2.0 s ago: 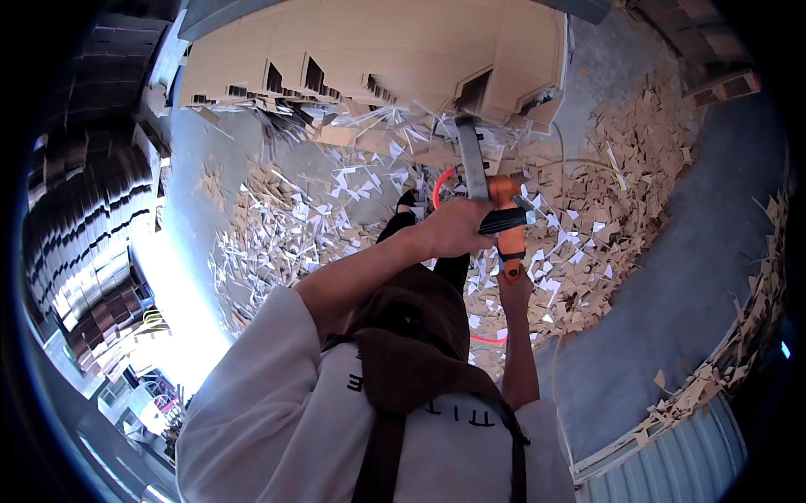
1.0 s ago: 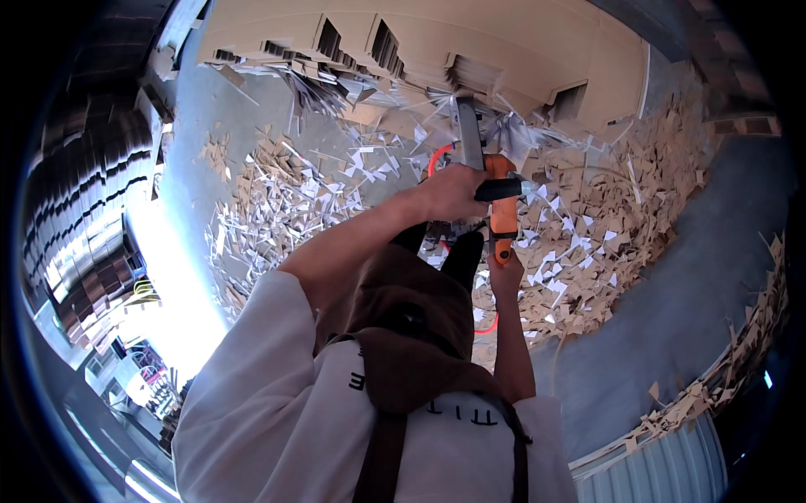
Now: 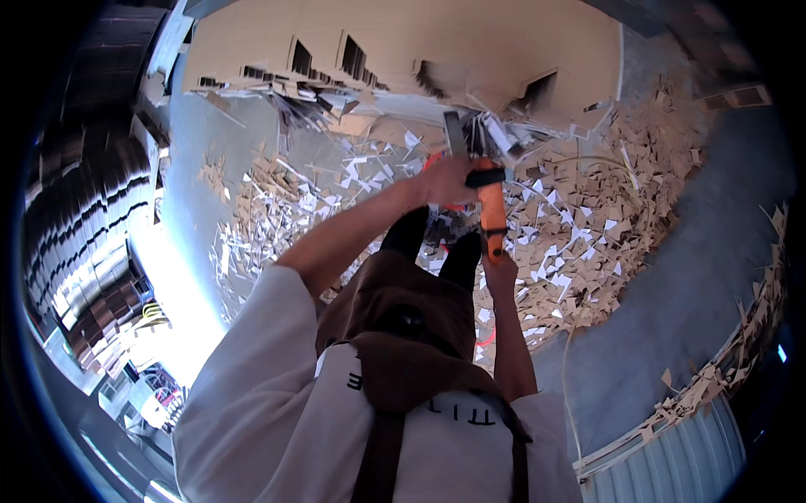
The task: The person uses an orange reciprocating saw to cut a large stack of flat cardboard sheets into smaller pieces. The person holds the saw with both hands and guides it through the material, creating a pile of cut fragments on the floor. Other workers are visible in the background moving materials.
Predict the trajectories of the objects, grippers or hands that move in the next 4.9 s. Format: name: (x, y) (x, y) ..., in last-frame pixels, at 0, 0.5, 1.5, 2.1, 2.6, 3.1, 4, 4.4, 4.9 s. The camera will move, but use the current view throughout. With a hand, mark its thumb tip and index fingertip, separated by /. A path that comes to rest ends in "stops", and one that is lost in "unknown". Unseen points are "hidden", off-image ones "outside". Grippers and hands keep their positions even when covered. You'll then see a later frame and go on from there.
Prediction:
orange reciprocating saw: (485, 179) (531, 211) (536, 193) (530, 188) (506, 206) (516, 199) (524, 182) (522, 196) (578, 225)
left hand: (476, 199)/(474, 185) (524, 259)/(520, 239) (531, 242)/(529, 219) (523, 233)/(521, 214) (496, 243)/(496, 224) (509, 235)/(509, 217) (521, 212)/(515, 196) (518, 222)/(513, 206) (582, 279)/(575, 256)
right hand: (486, 258)/(494, 257) (526, 281)/(535, 278) (529, 264)/(537, 261) (524, 262)/(533, 257) (493, 274)/(501, 273) (508, 265)/(517, 263) (512, 255)/(518, 254) (508, 269)/(515, 269) (561, 296)/(566, 295)

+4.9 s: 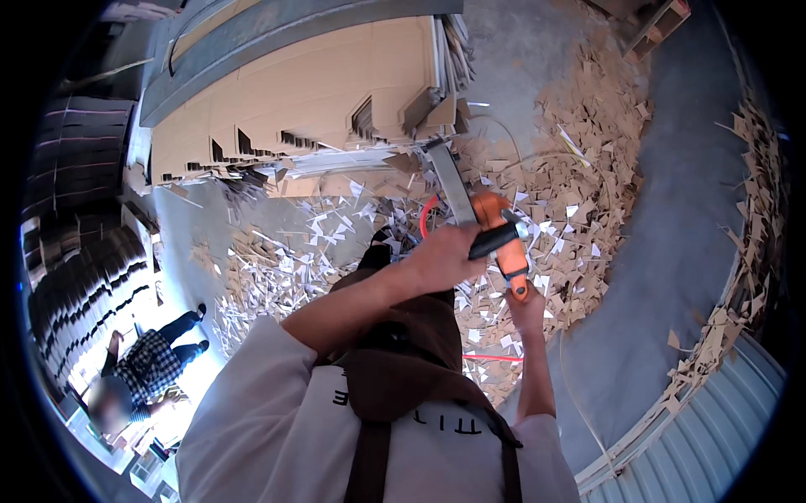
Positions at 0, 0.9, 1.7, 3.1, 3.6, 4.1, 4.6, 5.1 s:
orange reciprocating saw: (489, 216) (487, 199) (491, 183) (274, 271) (233, 258) (230, 259) (240, 255) (247, 250)
left hand: (484, 263)/(474, 244) (496, 228)/(486, 216) (485, 199)/(484, 191) (248, 312)/(253, 297) (210, 295)/(213, 279) (203, 298)/(204, 287) (214, 288)/(215, 276) (223, 281)/(224, 268)
right hand: (507, 291)/(514, 288) (514, 271)/(520, 264) (509, 254)/(517, 251) (329, 327)/(339, 322) (270, 308)/(279, 305) (261, 310)/(269, 309) (266, 304)/(275, 302) (271, 299)/(280, 298)

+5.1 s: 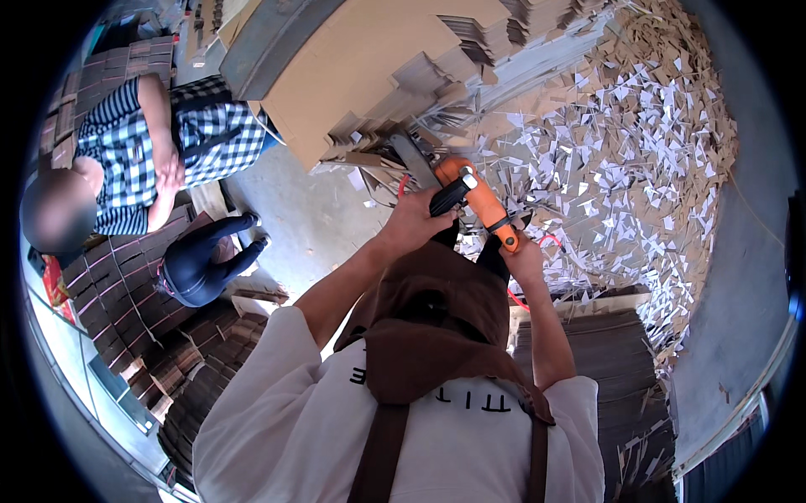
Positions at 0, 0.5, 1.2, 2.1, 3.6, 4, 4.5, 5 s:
orange reciprocating saw: (458, 180) (461, 174) (467, 168) (399, 242) (327, 213) (333, 208) (343, 204) (351, 196)
left hand: (454, 215)/(445, 203) (460, 201)/(454, 190) (466, 196)/(459, 188) (358, 317)/(359, 288) (274, 247)/(284, 232) (281, 236)/(294, 221) (295, 227)/(304, 214) (308, 218)/(315, 204)
right hand: (502, 245)/(512, 240) (505, 235)/(513, 227) (508, 235)/(517, 226) (437, 311)/(449, 303) (315, 254)/(325, 257) (311, 245)/(321, 250) (316, 239)/(325, 244) (323, 234)/(331, 237)

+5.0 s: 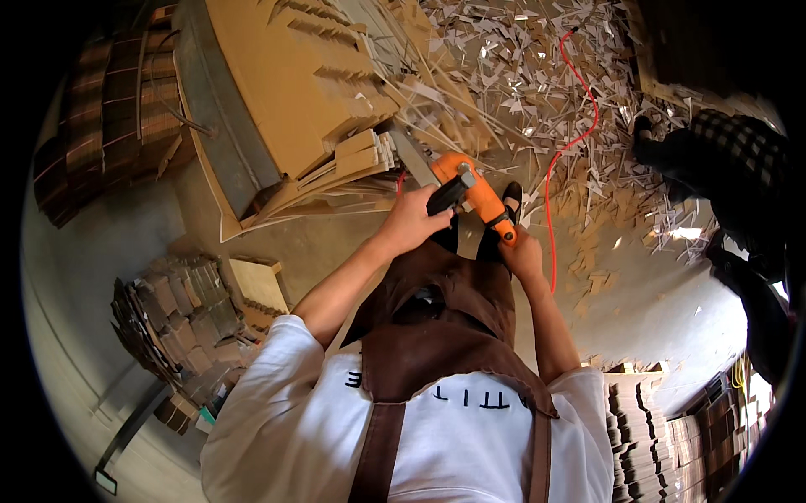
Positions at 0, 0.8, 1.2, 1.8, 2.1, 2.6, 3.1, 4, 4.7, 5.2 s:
orange reciprocating saw: (457, 175) (488, 197) (438, 259) (366, 240) (373, 229) (376, 232) (373, 226) (394, 210) (384, 289) (279, 274)
left hand: (452, 214)/(442, 205) (486, 239)/(477, 223) (404, 343)/(407, 315) (338, 304)/(340, 287) (348, 283)/(348, 268) (355, 280)/(354, 268) (357, 273)/(354, 259) (375, 240)/(374, 230) (342, 347)/(352, 333) (243, 323)/(246, 314)
right hand: (503, 242)/(511, 235) (523, 264)/(531, 260) (484, 316)/(494, 308) (421, 296)/(431, 290) (420, 288)/(432, 281) (425, 288)/(435, 282) (425, 281)/(435, 274) (434, 270)/(444, 264) (421, 341)/(430, 339) (316, 321)/(325, 318)

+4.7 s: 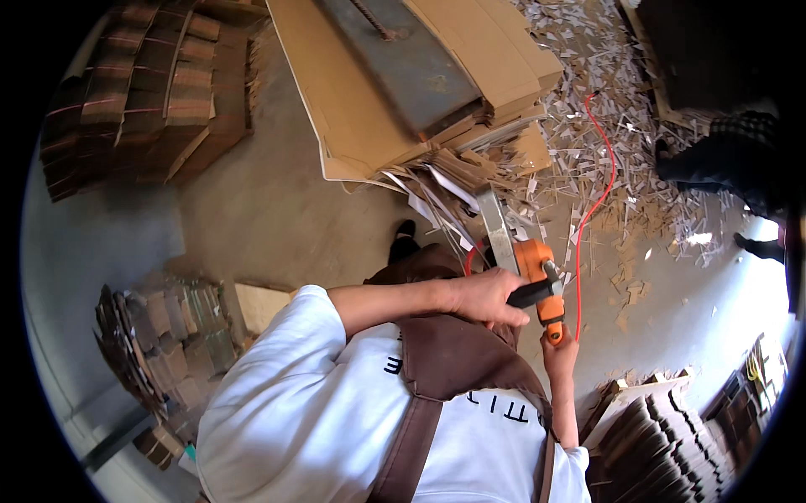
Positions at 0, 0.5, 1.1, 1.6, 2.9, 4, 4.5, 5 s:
orange reciprocating saw: (529, 264) (398, 247) (389, 240) (391, 241) (393, 239) (400, 226) (410, 228) (411, 219)
left hand: (521, 319)/(521, 305) (352, 305)/(354, 294) (355, 289)/(359, 274) (355, 284)/(358, 271) (368, 271)/(372, 258) (377, 253)/(378, 244) (389, 255)/(391, 247) (394, 243)/(394, 237)
right hand: (545, 333)/(553, 329) (415, 324)/(426, 321) (401, 311)/(411, 310) (398, 307)/(407, 306) (397, 305)/(407, 304) (404, 293)/(415, 293) (409, 294)/(420, 293) (415, 280)/(425, 280)

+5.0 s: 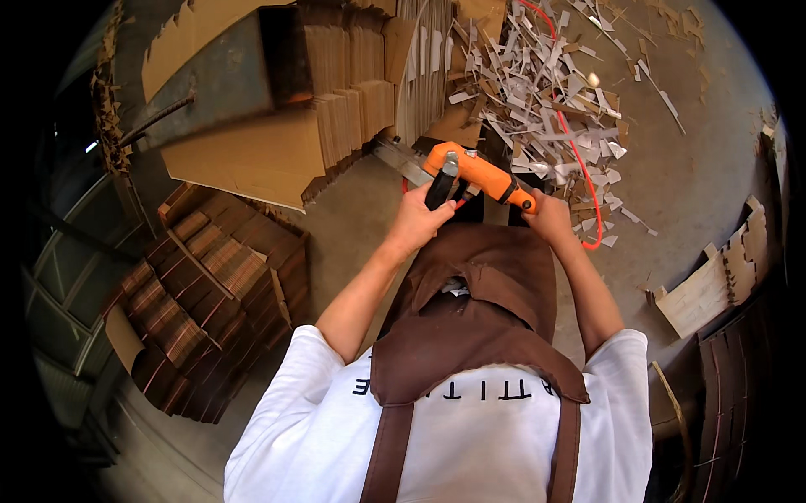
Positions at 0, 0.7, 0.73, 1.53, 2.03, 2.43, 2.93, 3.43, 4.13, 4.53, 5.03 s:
orange reciprocating saw: (453, 165) (450, 172) (449, 172) (494, 169) (488, 83) (483, 68) (483, 69) (489, 66) (482, 68) (480, 62) (483, 60)
left hand: (455, 204)/(451, 200) (450, 213)/(442, 214) (450, 213)/(441, 215) (488, 210)/(485, 199) (495, 107)/(487, 106) (502, 86)/(490, 91) (498, 87)/(488, 86) (500, 81)/(493, 85) (498, 84)/(489, 86) (495, 72)/(487, 77) (494, 68)/(486, 72)
right hand: (524, 212)/(533, 202) (528, 217)/(536, 209) (528, 219)/(536, 211) (559, 228)/(570, 221) (575, 136)/(581, 125) (578, 113)/(580, 101) (577, 106)/(577, 94) (576, 104)/(576, 93) (569, 100)/(569, 89) (565, 93)/(566, 85) (562, 93)/(563, 85)

